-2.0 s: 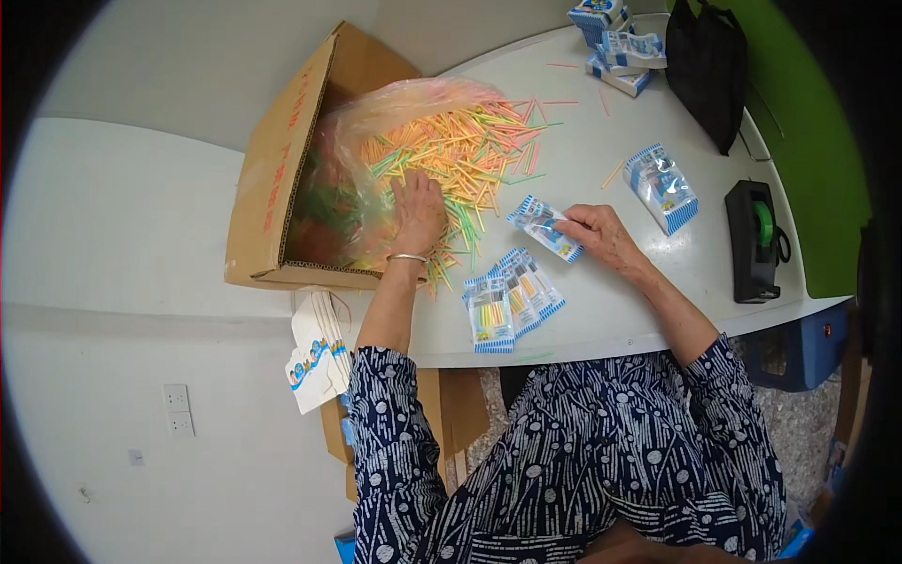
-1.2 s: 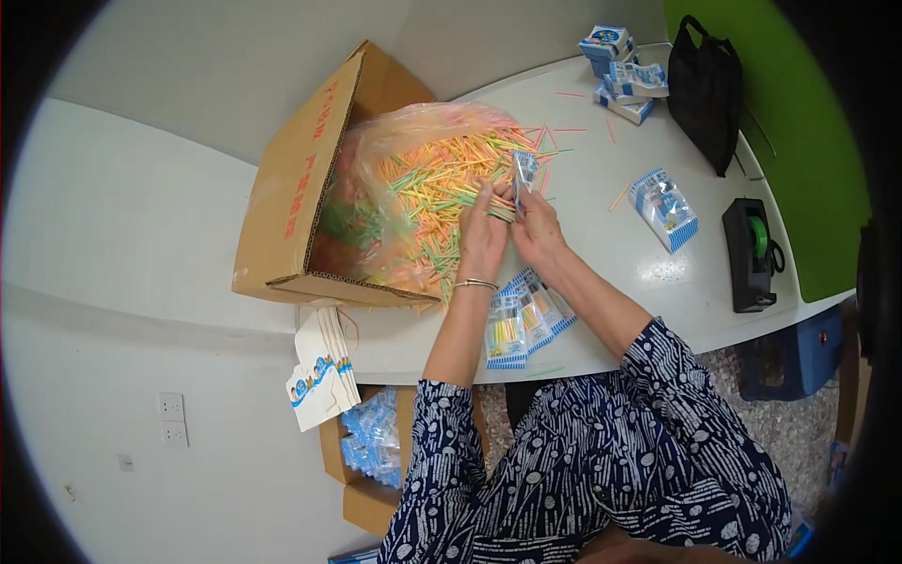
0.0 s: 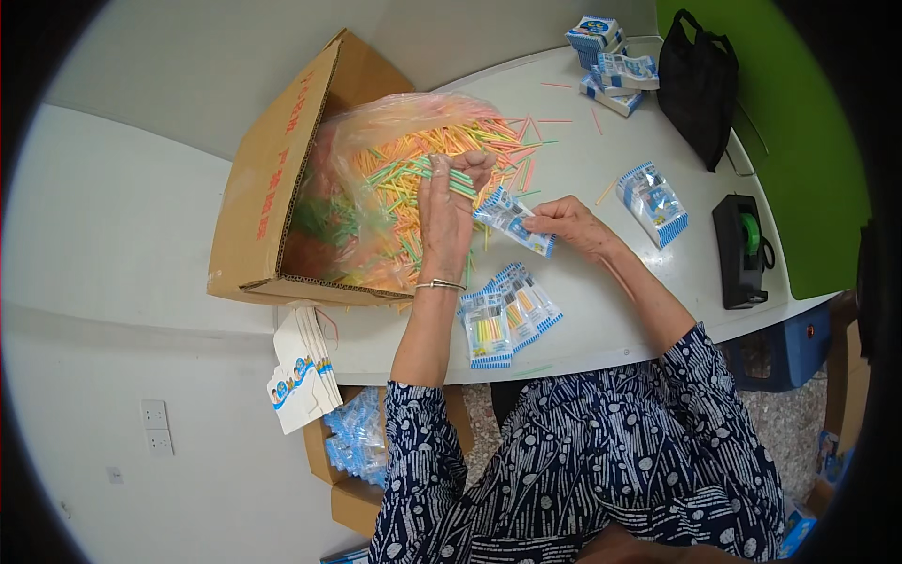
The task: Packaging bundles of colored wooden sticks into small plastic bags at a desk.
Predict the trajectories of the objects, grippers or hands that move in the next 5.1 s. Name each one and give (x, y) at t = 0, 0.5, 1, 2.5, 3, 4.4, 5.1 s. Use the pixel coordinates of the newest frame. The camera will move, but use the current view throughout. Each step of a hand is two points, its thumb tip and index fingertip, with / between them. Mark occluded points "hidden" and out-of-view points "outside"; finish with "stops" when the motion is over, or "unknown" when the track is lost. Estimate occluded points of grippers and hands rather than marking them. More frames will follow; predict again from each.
small blue-striped plastic bag: (514, 221) (531, 223) (556, 188) (526, 246) (537, 229) (530, 234) (556, 245)
bundle of mostly green sticks: (448, 178) (502, 207) (536, 158) (519, 242) (535, 232) (531, 240) (589, 188)
left hand: (437, 156)/(468, 159) (493, 184)/(510, 184) (499, 229)/(485, 228) (496, 221)/(505, 210) (508, 214)/(507, 188) (535, 220)/(526, 192) (551, 211)/(552, 177)
right hand: (526, 224)/(524, 233) (540, 229)/(534, 235) (569, 190)/(565, 203) (538, 240)/(526, 236) (545, 217)/(525, 220) (539, 248)/(539, 252) (551, 229)/(542, 237)

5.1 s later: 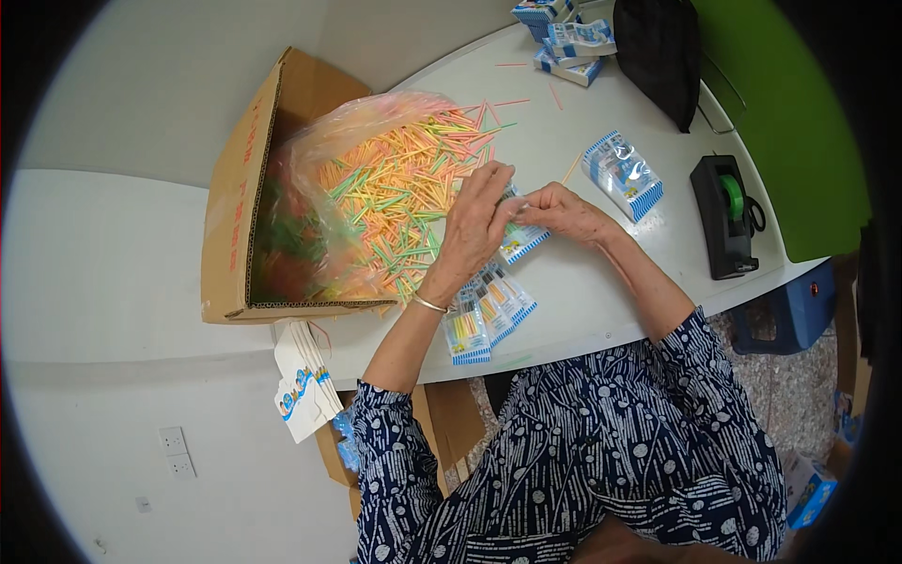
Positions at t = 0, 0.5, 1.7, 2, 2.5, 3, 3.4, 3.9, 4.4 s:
small blue-striped plastic bag: (519, 233) (588, 114) (526, 200) (523, 218) (526, 233) (507, 282) stops
small blue-striped plastic bag: hidden hidden hidden hidden hidden (614, 169) (586, 152) (535, 208) (546, 218)
bundle of mostly green sticks: (546, 170) (586, 121) (528, 207) (525, 225) hidden hidden hidden hidden hidden
few colored sticks: hidden hidden (454, 157) (490, 174) hidden hidden hidden hidden hidden
left hand: (511, 198)/(506, 164) (567, 170)/(566, 163) (460, 162)/(444, 132) (482, 177)/(475, 153) (522, 220)/(518, 213) (487, 270)/(474, 245) (535, 204)/(518, 180) (517, 211)/(509, 212) (525, 206)/(523, 194)
right hand: (514, 216)/(507, 225) (599, 118)/(591, 132) (537, 197)/(532, 214) (531, 216)/(524, 227) (532, 232)/(527, 235) (625, 164)/(639, 154) (601, 162)/(611, 152) (549, 201)/(551, 201) (547, 206)/(550, 202)

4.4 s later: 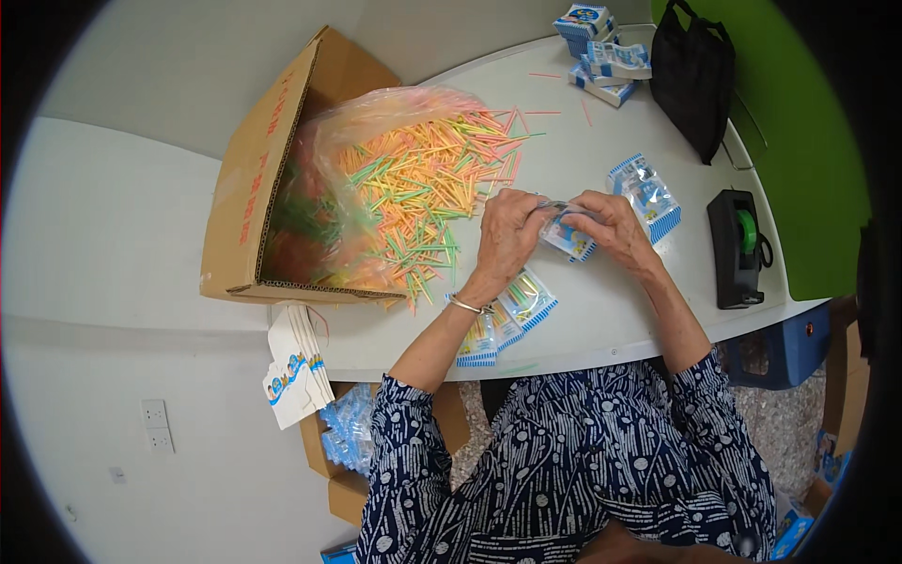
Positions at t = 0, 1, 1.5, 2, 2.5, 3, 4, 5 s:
small blue-striped plastic bag: (567, 230) (553, 231) (558, 216) (481, 167) (468, 173) (459, 182) (493, 217) (514, 219)
bundle of mostly yellow sticks: hidden hidden hidden (444, 178) (423, 176) (406, 176) (445, 186) (516, 217)
left hand: (548, 216)/(546, 203) (464, 196)/(471, 173) (431, 167)/(436, 165) (425, 163)/(440, 157) (445, 174)/(454, 172) (405, 170)/(418, 176) (437, 167)/(470, 166) (506, 201)/(495, 168)
right hand: (570, 219)/(572, 215) (559, 226)/(576, 234) (559, 213)/(572, 230) (483, 164)/(473, 164) (479, 165)/(468, 165) (472, 174)/(469, 173) (503, 209)/(501, 223) (520, 228)/(514, 227)

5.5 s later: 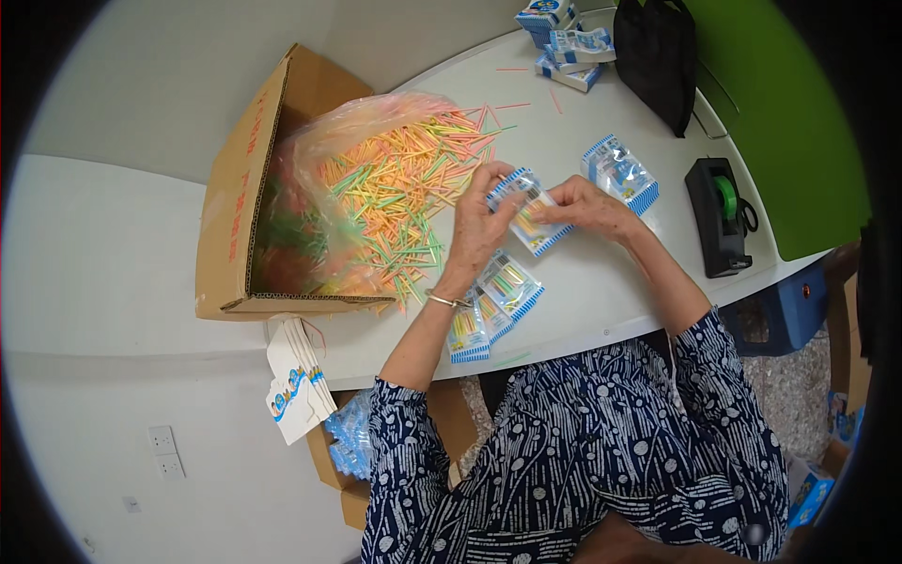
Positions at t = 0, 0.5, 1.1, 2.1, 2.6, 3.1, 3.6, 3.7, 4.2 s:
small blue-striped plastic bag: hidden (615, 175) (618, 177) (584, 154) (492, 193) (490, 205) (498, 207) (498, 208) (478, 202)
bundle of mostly orange sticks: hidden hidden hidden (413, 185) (415, 183) (418, 171) (433, 180) (437, 180) (477, 202)
left hand: (521, 199)/(511, 173) (456, 205)/(447, 172) (446, 176)/(440, 165) (394, 168)/(406, 166) (399, 164)/(408, 163) (411, 152)/(443, 155) (445, 170)/(474, 168) (450, 172)/(478, 169) (443, 177)/(443, 159)
right hand: (537, 220)/(543, 225) (625, 168)/(633, 161) (630, 164)/(643, 145) (592, 152)/(603, 162) (497, 194)/(500, 204) (493, 208)/(490, 215) (497, 207)/(491, 212) (497, 207)/(489, 211) (482, 186)/(468, 195)

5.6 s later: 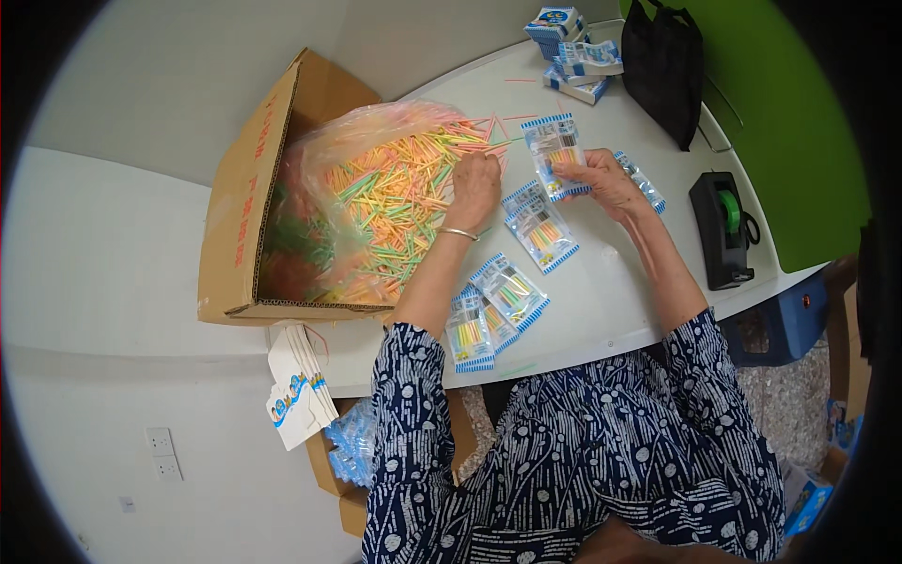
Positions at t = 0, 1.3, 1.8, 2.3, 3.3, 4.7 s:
small blue-striped plastic bag: (557, 157) (526, 209) (518, 203) (524, 221) (552, 244) (550, 254)
small blue-striped plastic bag: (638, 180) (638, 180) (638, 180) (638, 180) (631, 176) (542, 222)
bundle of mostly orange sticks: (561, 164) (529, 215) (522, 210) (526, 229) hidden hidden
left hand: (496, 172)/(492, 166) (497, 179)/(498, 165) (515, 197)/(503, 170) (518, 212)/(510, 172) (551, 206)/(539, 185) (465, 163)/(474, 135)
right hand: (557, 166)/(551, 170) (524, 224)/(524, 229) (522, 214)/(520, 217) (529, 227)/(531, 232) (632, 165)/(637, 154) (551, 225)/(571, 236)

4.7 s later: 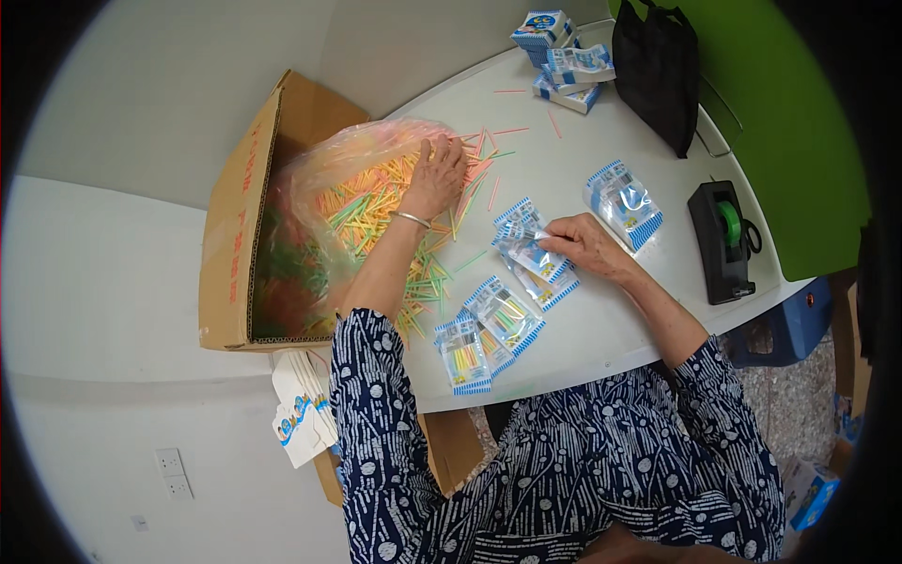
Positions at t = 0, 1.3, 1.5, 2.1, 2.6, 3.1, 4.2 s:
small blue-striped plastic bag: (531, 250) (491, 172) (491, 175) (478, 180) (497, 225) (503, 236) (520, 242)
bundle of mixed colored sticks: hidden (471, 204) (474, 211) (438, 201) (409, 195) (452, 202) (521, 243)
left hand: (457, 178)/(464, 149) (442, 186)/(457, 178) (470, 186)/(465, 174) (422, 186)/(431, 182) (389, 177)/(416, 177) (425, 175)/(460, 175) (516, 223)/(508, 191)
right hand: (545, 243)/(566, 252) (494, 178)/(488, 177) (492, 180)/(483, 178) (489, 179)/(482, 180) (513, 222)/(515, 232) (521, 235)/(516, 240) (530, 244)/(529, 249)

